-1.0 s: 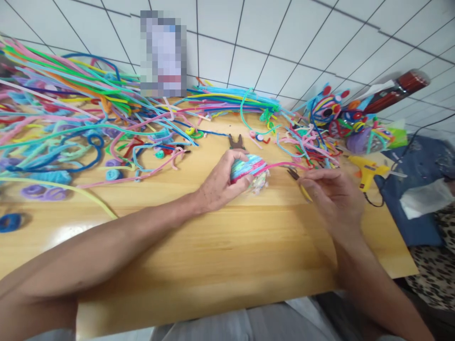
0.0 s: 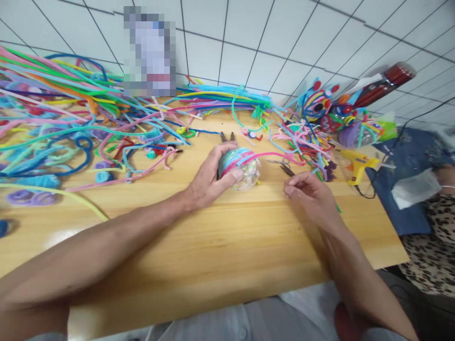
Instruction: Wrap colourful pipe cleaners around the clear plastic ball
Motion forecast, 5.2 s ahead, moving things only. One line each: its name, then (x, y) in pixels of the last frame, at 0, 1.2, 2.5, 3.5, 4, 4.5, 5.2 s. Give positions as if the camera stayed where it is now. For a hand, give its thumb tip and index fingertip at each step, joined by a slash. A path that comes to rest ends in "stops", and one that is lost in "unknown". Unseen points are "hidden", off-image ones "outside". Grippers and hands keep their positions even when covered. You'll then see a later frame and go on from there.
left hand: (242, 174)/(238, 150) (265, 183)/(263, 189) (259, 196)/(264, 203) (266, 214)/(267, 225) (258, 208)/(263, 218) (262, 206)/(267, 218) (258, 210)/(263, 222)
right hand: (283, 188)/(288, 188) (298, 199)/(281, 180) (297, 199)/(269, 185) (276, 201)/(260, 186) (263, 204)/(258, 192) (268, 203)/(260, 191) (266, 206)/(259, 192)

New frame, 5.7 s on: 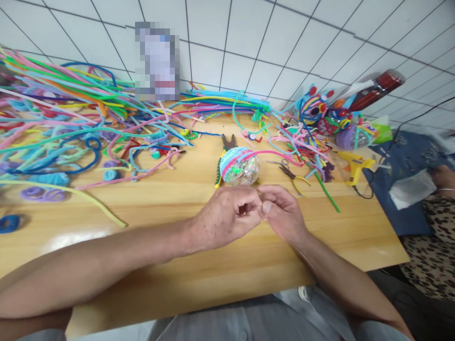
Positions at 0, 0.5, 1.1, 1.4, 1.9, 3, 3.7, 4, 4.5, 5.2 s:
left hand: (256, 208)/(256, 220) (261, 203)/(265, 214) (258, 208)/(259, 219) (268, 203)/(266, 211) (273, 203)/(269, 208) (275, 203)/(265, 209) (273, 215)/(272, 208) (276, 206)/(265, 213) (274, 197)/(262, 214) (195, 120)/(247, 165)
right hand: (261, 204)/(256, 191) (269, 200)/(261, 188) (273, 201)/(260, 190) (277, 201)/(272, 194) (269, 203)/(265, 199) (290, 229)/(264, 195) (296, 207)/(272, 184) (274, 210)/(264, 194) (264, 205)/(264, 197) (244, 218)/(245, 221)

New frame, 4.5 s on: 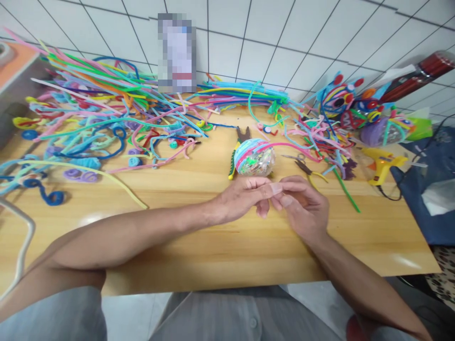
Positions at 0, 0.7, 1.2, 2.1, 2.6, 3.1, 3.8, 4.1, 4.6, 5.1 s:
left hand: (293, 187)/(277, 205) (215, 108)/(266, 153) (228, 106)/(267, 152) (206, 82)/(235, 126) (256, 151)/(253, 137) (261, 174)/(264, 145) stops
right hand: (279, 197)/(280, 189) (258, 207)/(260, 210) (234, 200)/(228, 207) (298, 177)/(296, 179) (293, 171)/(294, 168) (293, 174)/(297, 169) (318, 174)/(317, 171) (363, 177)/(359, 173) (401, 175)/(403, 169) (380, 171)/(387, 172)

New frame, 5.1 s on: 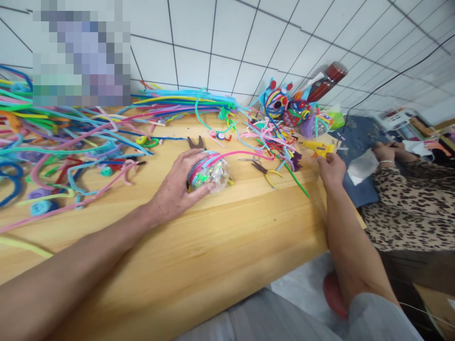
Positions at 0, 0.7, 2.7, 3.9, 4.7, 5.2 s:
clear plastic ball wrapped in pipe cleaners: (209, 172) (211, 172) (204, 173) (189, 178) (199, 179) (204, 181)
yellow hot glue gun: (321, 150) (333, 167) hidden (320, 153) stops
left hand: (213, 184)/(211, 155) (212, 185)/(211, 155) (214, 187)/(211, 156) (198, 176)/(199, 161) (214, 188)/(214, 158) (215, 191)/(211, 163)
right hand: (318, 159)/(323, 159) (330, 177)/(336, 178) unknown

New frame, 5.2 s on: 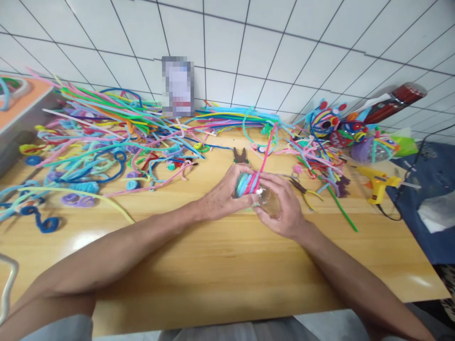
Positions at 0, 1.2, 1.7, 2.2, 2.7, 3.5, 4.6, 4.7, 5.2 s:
clear plastic ball wrapped in pipe cleaners: (255, 189) (255, 198) (257, 195) (258, 197) stops
left hand: (257, 200)/(256, 174) (261, 211)/(269, 188) (265, 211)/(268, 180) (265, 215)/(268, 182) (262, 215)/(268, 183) (267, 220)/(269, 183) (266, 225)/(267, 174) (264, 225)/(266, 175) (266, 219)/(265, 179)
right hand: (256, 205)/(258, 180) (264, 190)/(265, 186) (266, 187)/(267, 184) (265, 191)/(267, 186) (267, 187)/(268, 184) (270, 187)/(270, 183) (267, 197)/(270, 182) (265, 199)/(269, 178) (265, 197)/(266, 187)

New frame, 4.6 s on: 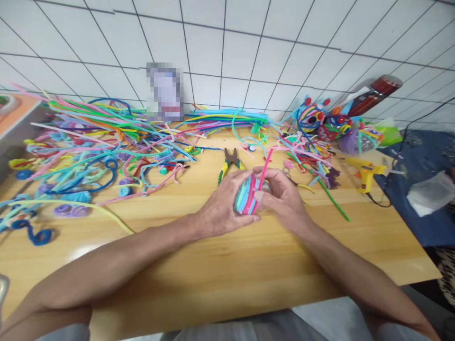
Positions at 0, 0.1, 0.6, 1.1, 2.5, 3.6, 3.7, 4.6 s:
left hand: (258, 220)/(254, 171) (256, 221)/(253, 172) (257, 215)/(253, 175) (252, 214)/(250, 180) (253, 210)/(256, 181) (249, 197)/(248, 178) (249, 197)/(248, 177) (251, 204)/(253, 181)
right hand: (254, 192)/(257, 178) (252, 195)/(256, 175) (252, 193)/(254, 183) (252, 195)/(257, 168) (248, 197)/(249, 174) unknown

